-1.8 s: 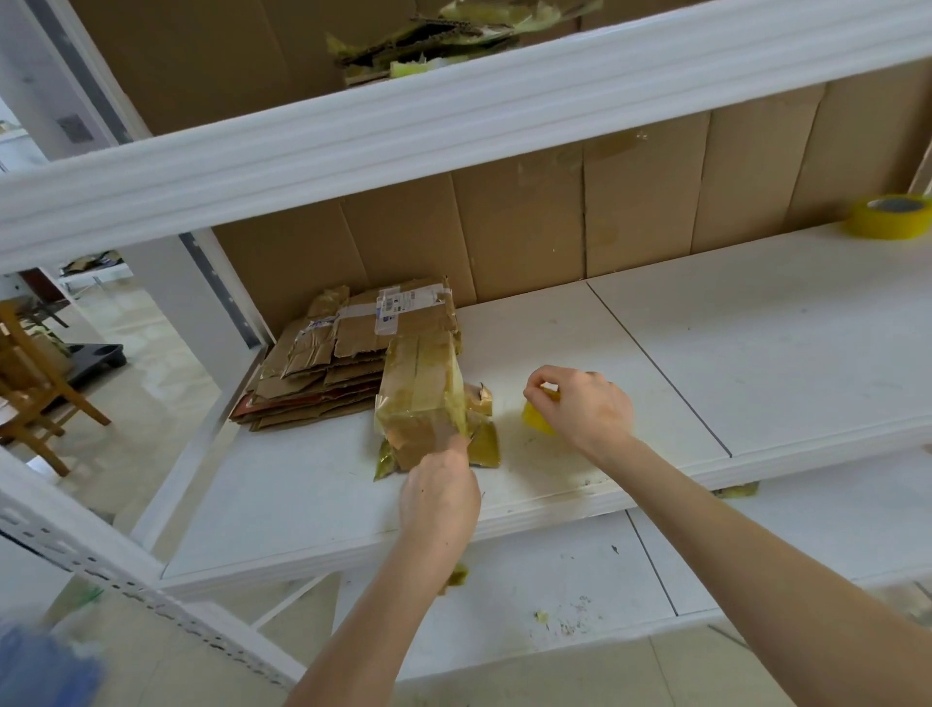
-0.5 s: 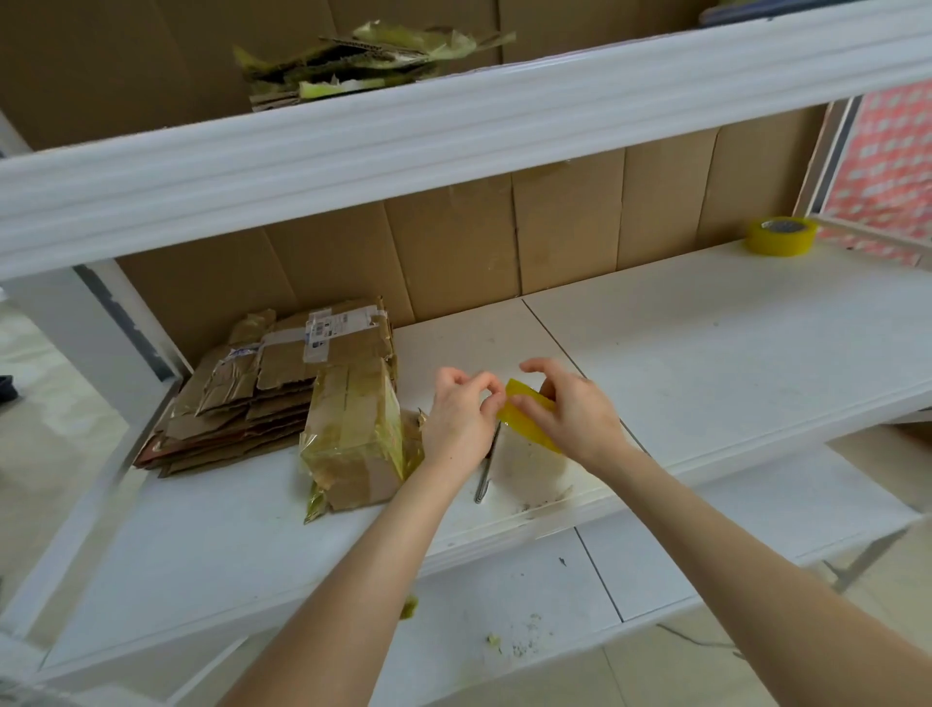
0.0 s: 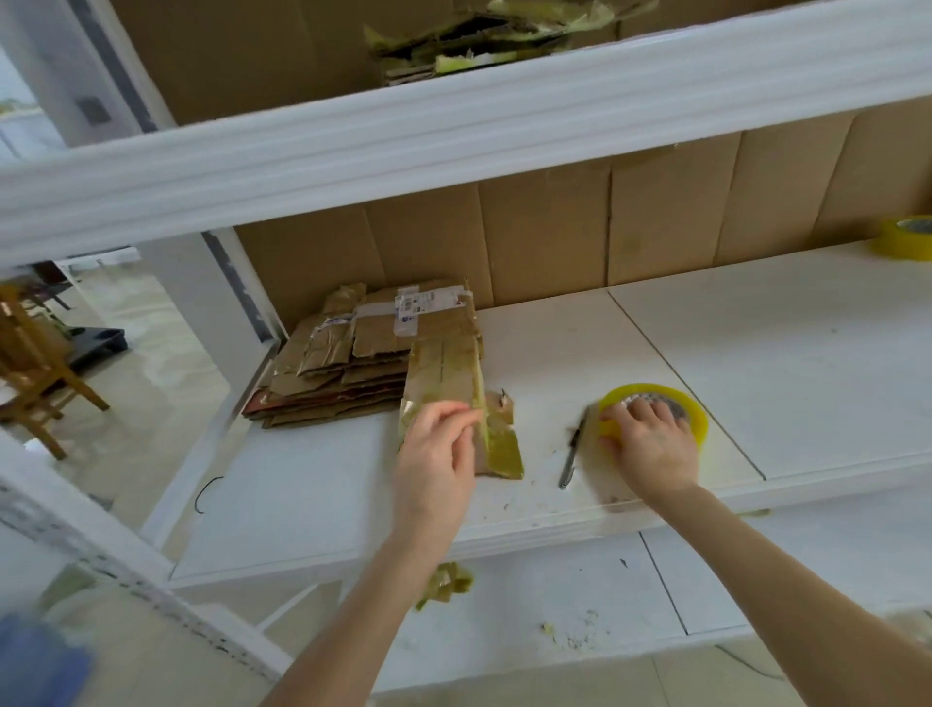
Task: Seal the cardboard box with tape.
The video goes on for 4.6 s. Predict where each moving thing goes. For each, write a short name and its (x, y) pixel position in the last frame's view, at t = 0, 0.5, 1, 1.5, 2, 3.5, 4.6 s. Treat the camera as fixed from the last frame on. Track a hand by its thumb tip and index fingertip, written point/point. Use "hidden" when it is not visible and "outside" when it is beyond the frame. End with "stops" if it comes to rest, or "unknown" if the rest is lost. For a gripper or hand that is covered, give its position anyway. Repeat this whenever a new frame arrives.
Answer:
small cardboard box covered in yellowish tape: (446, 386) (426, 391) (426, 412) (430, 410) (431, 408) (423, 407) (394, 451)
left hand: (467, 430)/(476, 411) (416, 433)/(421, 400) (416, 444)/(402, 406) (412, 445)/(406, 418) (414, 457)/(390, 426) (433, 430)/(404, 397) (359, 430)/(376, 388)
right hand: (616, 426)/(609, 408) (455, 455)/(453, 415) (448, 442)/(465, 401) (475, 435)/(469, 396) (505, 448)/(490, 403) (450, 439)/(467, 395) (443, 402)/(456, 381)

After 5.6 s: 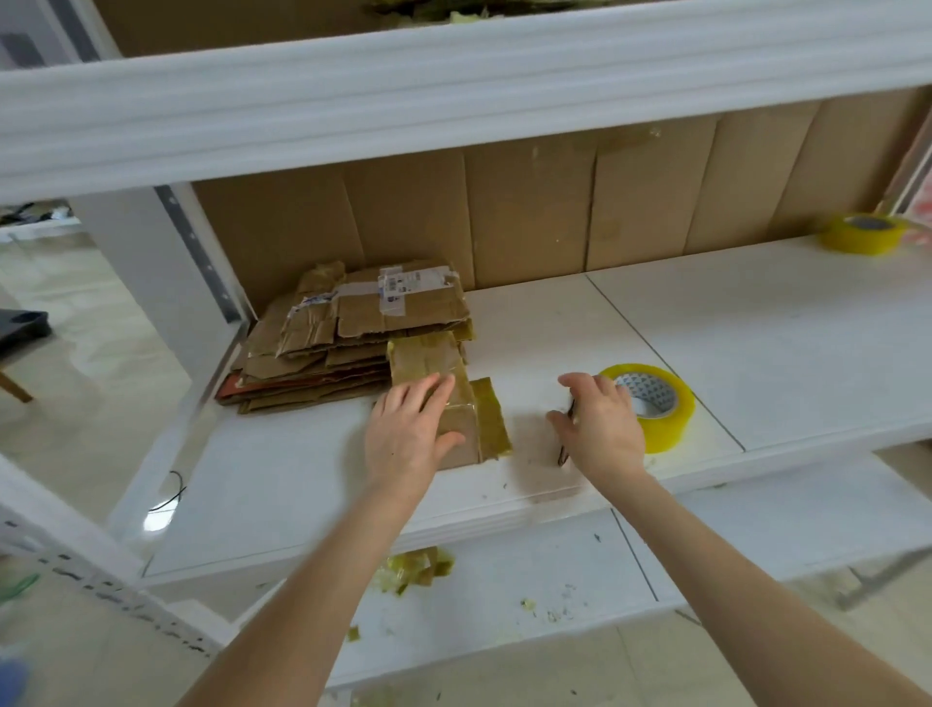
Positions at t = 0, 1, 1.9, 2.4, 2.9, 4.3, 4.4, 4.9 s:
small cardboard box covered in yellowish tape: (437, 391) (499, 427) (499, 427) (499, 427) (499, 427) (490, 366) (490, 364) (479, 363)
yellow tape roll: (648, 405) (546, 384) (557, 406) (516, 387) (502, 391) (524, 403) stops
slim metal utility knife: (565, 442) (565, 442) (565, 442) (565, 442) (565, 442) (584, 424) (582, 423) (589, 357)
left hand: (465, 427)/(447, 367) (494, 346)/(492, 351) (355, 391)/(361, 397) (343, 404)/(351, 410) (362, 404)/(370, 410) (464, 413)/(459, 384) (465, 414)/(460, 382) (465, 402)/(459, 376)
right hand: (552, 407)/(563, 372) (525, 365)/(537, 373) (513, 384)/(542, 399) (489, 371)/(520, 379) (479, 379)/(506, 379) (590, 422)/(573, 424) (578, 426)/(561, 430) (563, 379)/(579, 360)

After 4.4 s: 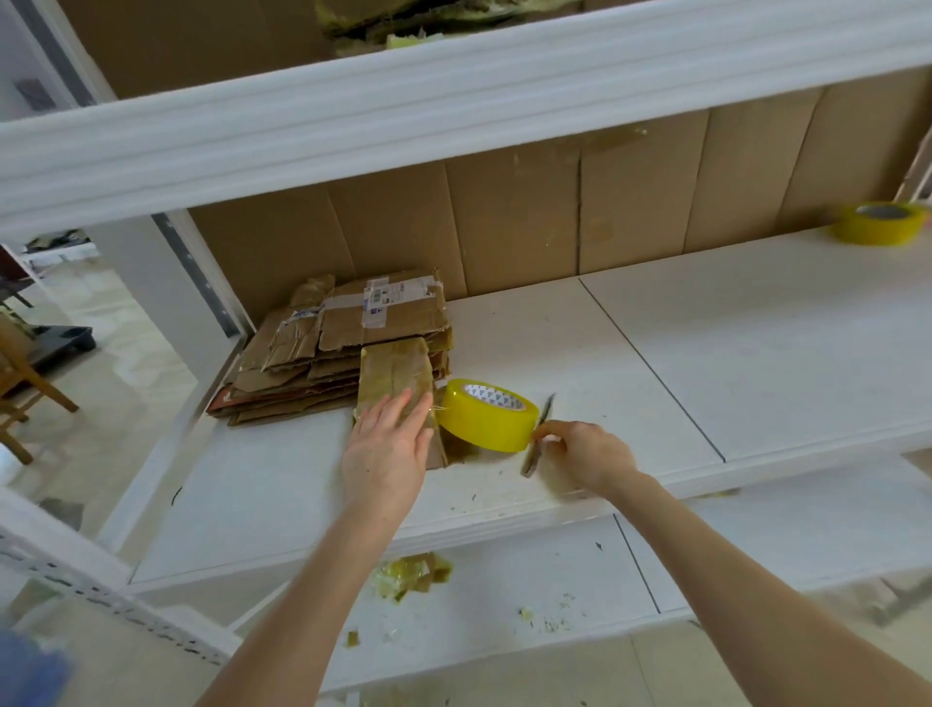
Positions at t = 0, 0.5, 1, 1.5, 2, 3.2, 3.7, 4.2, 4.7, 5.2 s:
small cardboard box covered in yellowish tape: (396, 386) (388, 385) (374, 387) (385, 386) (394, 384) (411, 394) stops
yellow tape roll: (488, 414) (488, 414) (470, 417) (481, 410) (502, 413) (517, 425) (524, 440) (554, 408) (606, 398) (607, 404)
slim metal utility knife: (537, 436) (522, 372) (412, 413) (412, 395) (405, 396) hidden hidden (495, 416) (527, 392) (558, 441)
left hand: (426, 427)/(424, 395) (424, 415)/(421, 389) (410, 399)/(418, 414) (403, 406)/(402, 409) (400, 407)/(398, 407) (425, 441)/(440, 410) (421, 435)/(435, 410) (477, 439)/(490, 411) (513, 416)/(526, 393) (570, 357)/(573, 345)
right hand: (549, 436)/(534, 440) (523, 391)/(538, 371) (445, 396)/(471, 382) (456, 407)/(474, 377) (484, 400)/(480, 377) (483, 388)/(484, 399) (491, 394)/(491, 408) (538, 359)/(533, 369) (592, 351)/(590, 361) (587, 360)/(586, 373)

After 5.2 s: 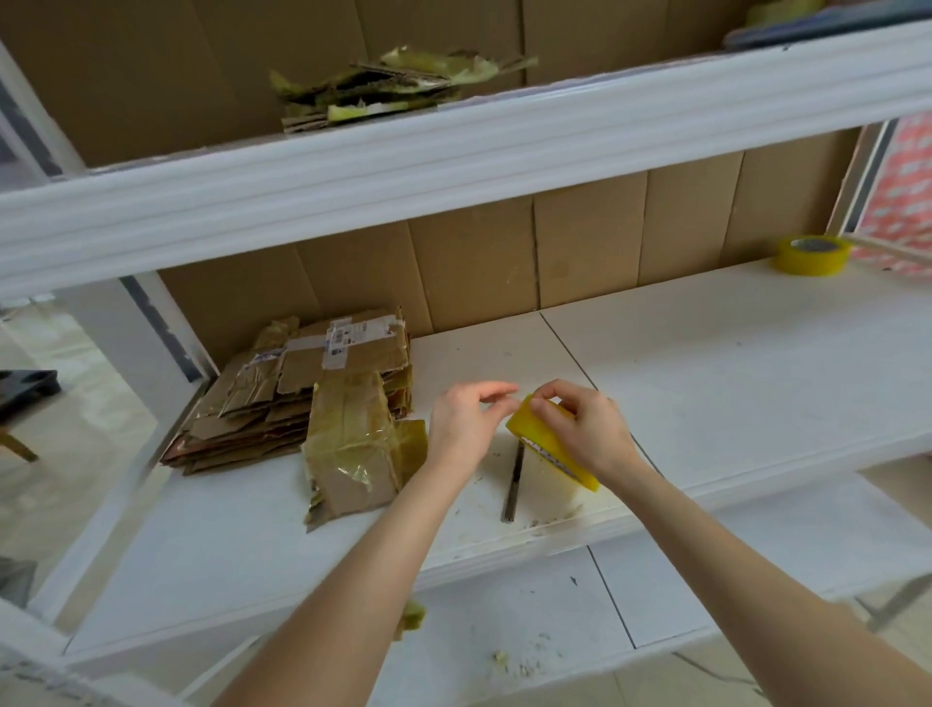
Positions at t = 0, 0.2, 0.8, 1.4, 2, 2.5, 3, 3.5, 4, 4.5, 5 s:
small cardboard box covered in yellowish tape: (354, 443) (354, 443) (354, 443) (321, 429) (331, 447) (334, 449) (324, 447) (335, 447) (329, 448) (323, 450) (335, 416)
yellow tape roll: (552, 442) (558, 438) (593, 430) stops
left hand: (517, 397)/(520, 384) (524, 391)/(525, 400) (408, 424)/(413, 409) (326, 464)/(321, 429) (330, 476)/(306, 440) (317, 491)/(317, 468) (328, 473)/(296, 444) (311, 466)/(324, 456) (347, 461)/(325, 443) (303, 441)/(325, 473) (382, 456)/(358, 432)
right hand: (533, 399)/(532, 411) (534, 402)/(536, 406) (560, 438)/(536, 405) (358, 472)/(365, 420) (357, 472)/(388, 415) (385, 457)/(390, 430) (358, 459)/(379, 415) (387, 452)/(387, 423) (355, 468)/(391, 443) (387, 425)/(393, 462) (406, 401)/(429, 427)

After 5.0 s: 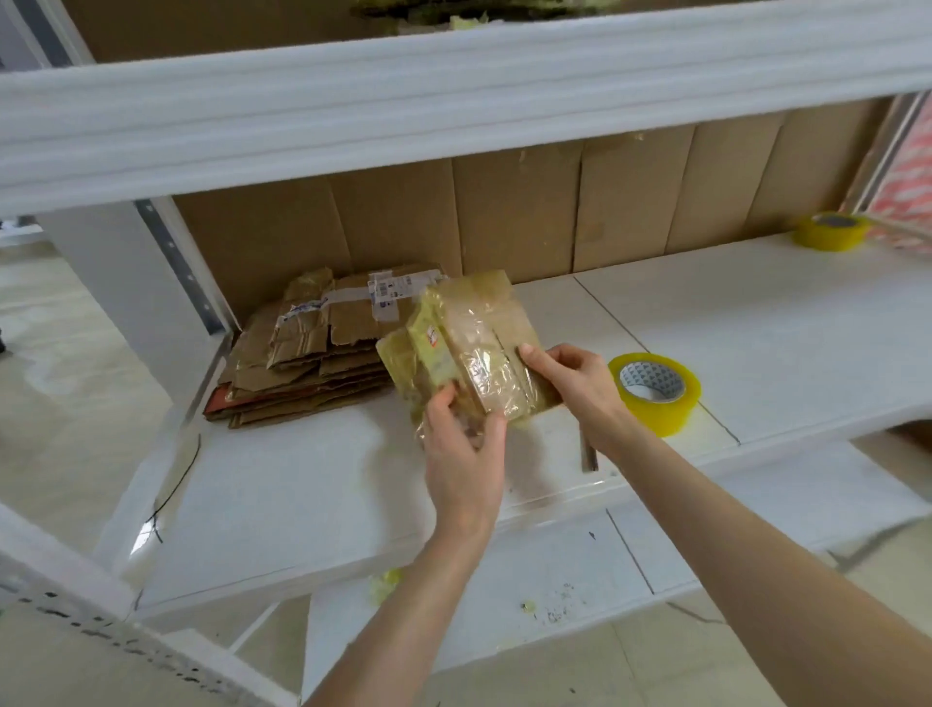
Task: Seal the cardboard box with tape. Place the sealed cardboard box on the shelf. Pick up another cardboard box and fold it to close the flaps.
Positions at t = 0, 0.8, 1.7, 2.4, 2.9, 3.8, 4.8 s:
small cardboard box covered in yellowish tape: (473, 354) outside outside outside hidden hidden hidden
cardboard box with white tape and shipping label: (364, 308) (364, 308) (364, 308) (364, 308) (364, 308) (373, 306) (429, 365)
left hand: (499, 401)/(461, 378) (883, 271)/(897, 252) outside/(921, 245) (823, 280)/(802, 255) (610, 354)/(582, 324) (331, 328)/(322, 323) (320, 371)/(308, 352)
right hand: (516, 347)/(533, 375) outside outside (852, 273)/(833, 253) (653, 330)/(637, 304) (425, 295)/(441, 300) (527, 351)/(525, 334)

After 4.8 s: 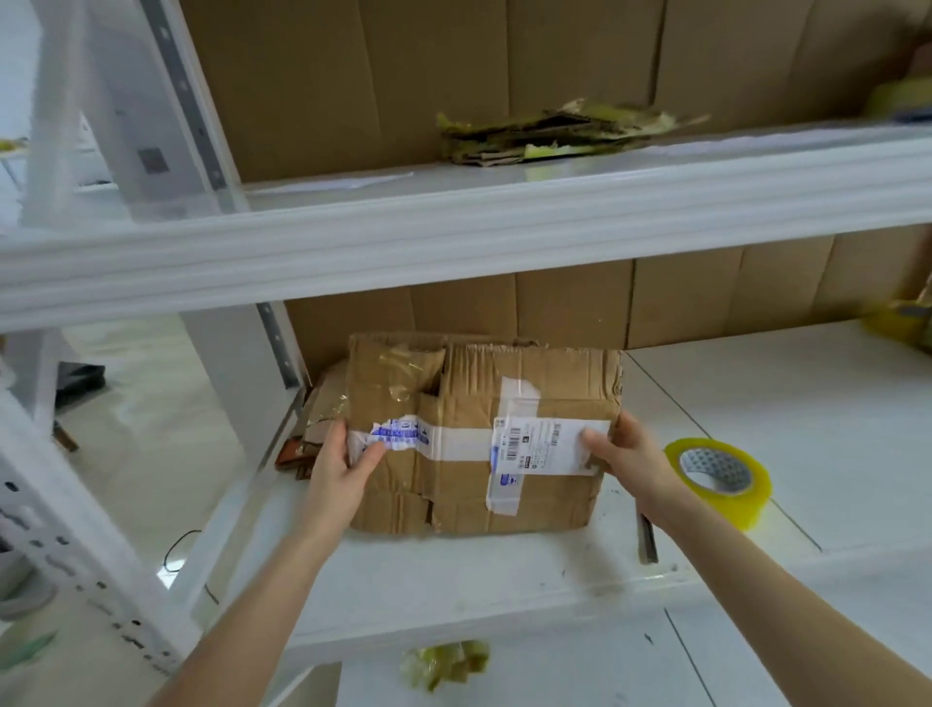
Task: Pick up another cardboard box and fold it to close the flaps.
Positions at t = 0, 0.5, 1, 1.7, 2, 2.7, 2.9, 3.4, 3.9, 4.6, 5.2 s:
cardboard box with white tape and shipping label: (482, 434) (466, 466) (450, 434) (458, 456) (461, 466) (459, 484) (463, 472) (468, 483) stops
left hand: (385, 435)/(378, 417) (351, 436)/(331, 407) (335, 436)/(340, 454) (389, 440)/(377, 418) (390, 456)/(402, 421) (404, 490)/(406, 454) (424, 472)/(407, 443) (436, 440)/(414, 382) (428, 437)/(408, 410) (474, 466)/(462, 423) (474, 465)/(458, 423)
right hand: (580, 429)/(578, 412) (569, 422)/(563, 416) (580, 399)/(551, 446) (541, 409)/(559, 368) (514, 449)/(531, 390) (521, 487)/(522, 469) (519, 450)/(529, 452) (521, 449)/(548, 400) (488, 461)/(512, 411) (495, 459)/(515, 418) (636, 443)/(640, 422)

